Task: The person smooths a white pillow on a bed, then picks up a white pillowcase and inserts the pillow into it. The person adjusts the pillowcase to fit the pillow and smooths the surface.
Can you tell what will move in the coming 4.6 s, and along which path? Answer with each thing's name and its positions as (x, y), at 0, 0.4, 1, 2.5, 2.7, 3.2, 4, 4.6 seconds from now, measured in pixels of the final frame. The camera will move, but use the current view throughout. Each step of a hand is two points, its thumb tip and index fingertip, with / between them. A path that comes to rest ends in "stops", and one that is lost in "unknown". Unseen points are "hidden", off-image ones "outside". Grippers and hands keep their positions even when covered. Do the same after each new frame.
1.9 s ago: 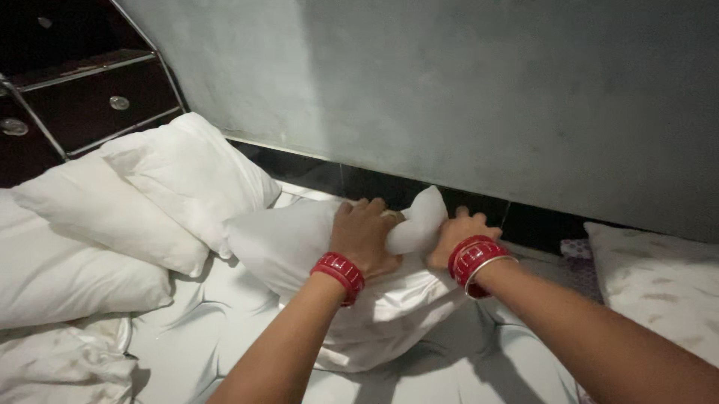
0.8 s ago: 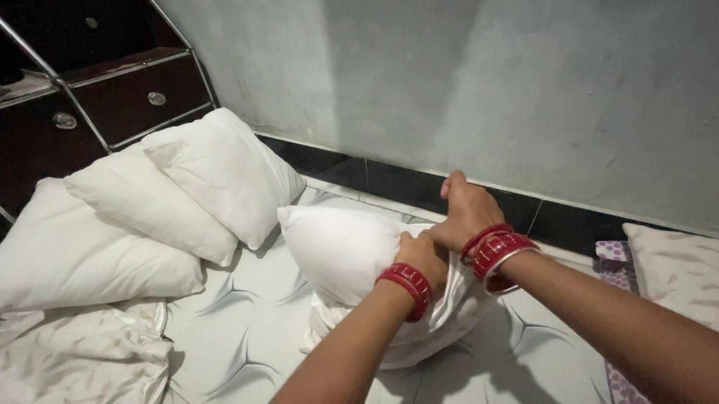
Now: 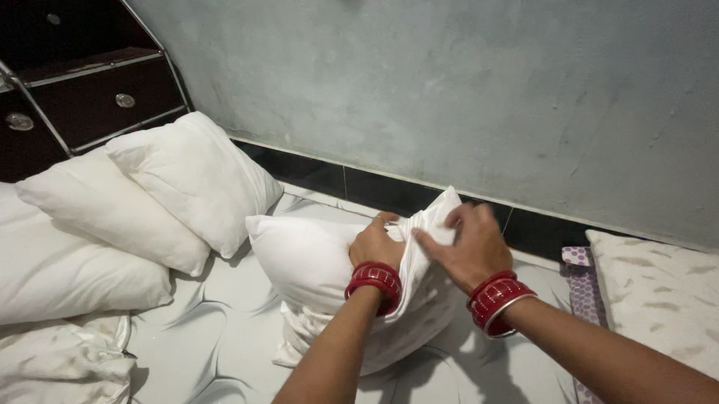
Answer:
white pillow insert: (320, 260) (314, 265) (316, 245) (402, 239) (408, 254) (409, 260) (383, 259) (414, 248)
white satin zippered pillowcase: (410, 297) (406, 308) (403, 294) (405, 318) (397, 325) (400, 327) (393, 315) (407, 276)
left hand: (410, 235)/(396, 219) (397, 237)/(392, 227) (411, 223)/(403, 216) (390, 185)/(335, 170) (409, 217)/(363, 187) (424, 329)/(438, 256) (392, 242)/(369, 227) (432, 284)/(435, 233)
right hand: (421, 237)/(448, 231) (405, 240)/(412, 247) (440, 251)/(426, 230) (422, 204)/(416, 182) (434, 213)/(434, 201) (429, 241)/(437, 219) (428, 260)/(416, 234) (454, 257)/(456, 223)

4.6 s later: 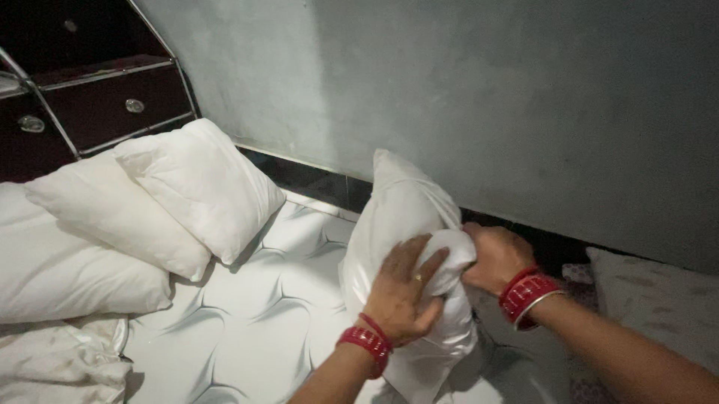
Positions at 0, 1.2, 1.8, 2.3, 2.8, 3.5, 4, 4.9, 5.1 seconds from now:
white pillow insert: (421, 264) (299, 258) (304, 262) (332, 275) (320, 253) (312, 303) (305, 289) (316, 300) (316, 304)
white satin zippered pillowcase: (413, 292) (307, 275) (317, 272) (332, 281) (330, 282) (311, 284) (313, 271) (316, 275) (319, 278)
left hand: (438, 302)/(443, 251) (368, 255)/(360, 250) (377, 282)/(357, 244) (320, 310)/(315, 300) (331, 299)/(325, 282) (317, 294)/(306, 221) (361, 301)/(385, 268) (386, 275)/(389, 261) (397, 300)/(397, 294)
right hand: (460, 274)/(463, 241) (344, 254)/(343, 241) (372, 255)/(386, 239) (386, 247)/(391, 234) (381, 242)/(392, 225) (388, 235)/(398, 190) (388, 237)/(386, 228) (394, 217)/(399, 203) (377, 234)/(378, 221)

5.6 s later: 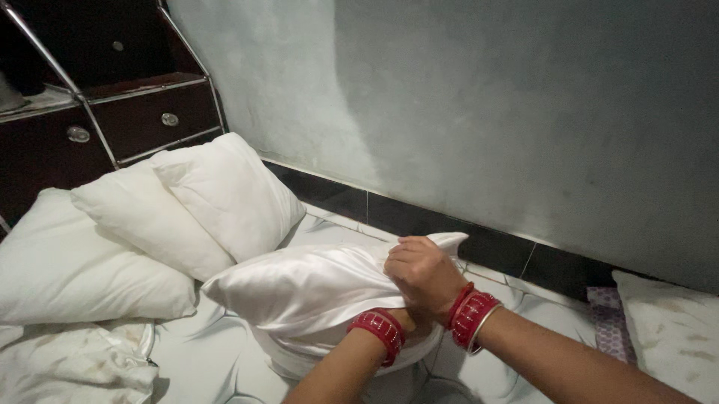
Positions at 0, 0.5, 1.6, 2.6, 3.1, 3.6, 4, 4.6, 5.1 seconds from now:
white pillow insert: (331, 325) (358, 309) (359, 295) (360, 283) (344, 285) (344, 302) (331, 298) (354, 303) (358, 310)
white satin zippered pillowcase: (335, 301) (338, 296) (341, 292) (361, 310) (353, 310) (357, 313) (365, 310) (372, 310) (360, 310)
left hand: (432, 313)/(431, 305) (366, 300)/(362, 274) (336, 305)/(324, 304) (286, 308)/(292, 298) (362, 329)/(365, 324) (282, 280)/(273, 255) (275, 281)/(274, 251) (272, 287)/(287, 272) (262, 299)/(272, 291)
right hand: (390, 265)/(389, 269) (413, 241)/(407, 223) (417, 306)/(410, 285) (468, 275)/(463, 256) (396, 281)/(402, 255) (387, 270)/(392, 260) (362, 308)/(347, 299) (354, 323)/(337, 311) (448, 276)/(456, 239)

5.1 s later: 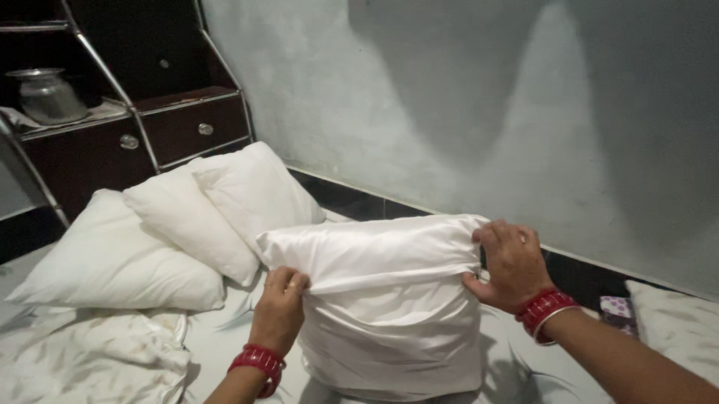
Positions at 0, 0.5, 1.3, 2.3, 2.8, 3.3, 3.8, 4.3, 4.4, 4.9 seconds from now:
white pillow insert: (382, 303) (393, 292) (349, 274) (326, 272) (322, 269) (311, 271) (323, 274) hidden hidden hidden
white satin zippered pillowcase: (384, 303) (381, 301) (371, 297) (366, 301) (370, 304) (377, 306) (386, 312) (395, 308) stops
left hand: (296, 289)/(305, 282) (367, 288)/(369, 272) (433, 271)/(431, 264) (408, 259)/(399, 265) (397, 262)/(391, 269) (374, 263)/(374, 270) (399, 270)/(392, 275) (360, 271)/(353, 276) (332, 266)/(327, 272) (339, 276)/(336, 277)
right hand: (467, 275)/(475, 240) (457, 266)/(468, 269) (445, 279)/(439, 258) (411, 259)/(421, 257) (438, 267)/(438, 265) (439, 272)/(443, 257) (408, 274)/(416, 269) (433, 277)/(437, 270) (445, 276)/(449, 270) (398, 293)/(408, 269)

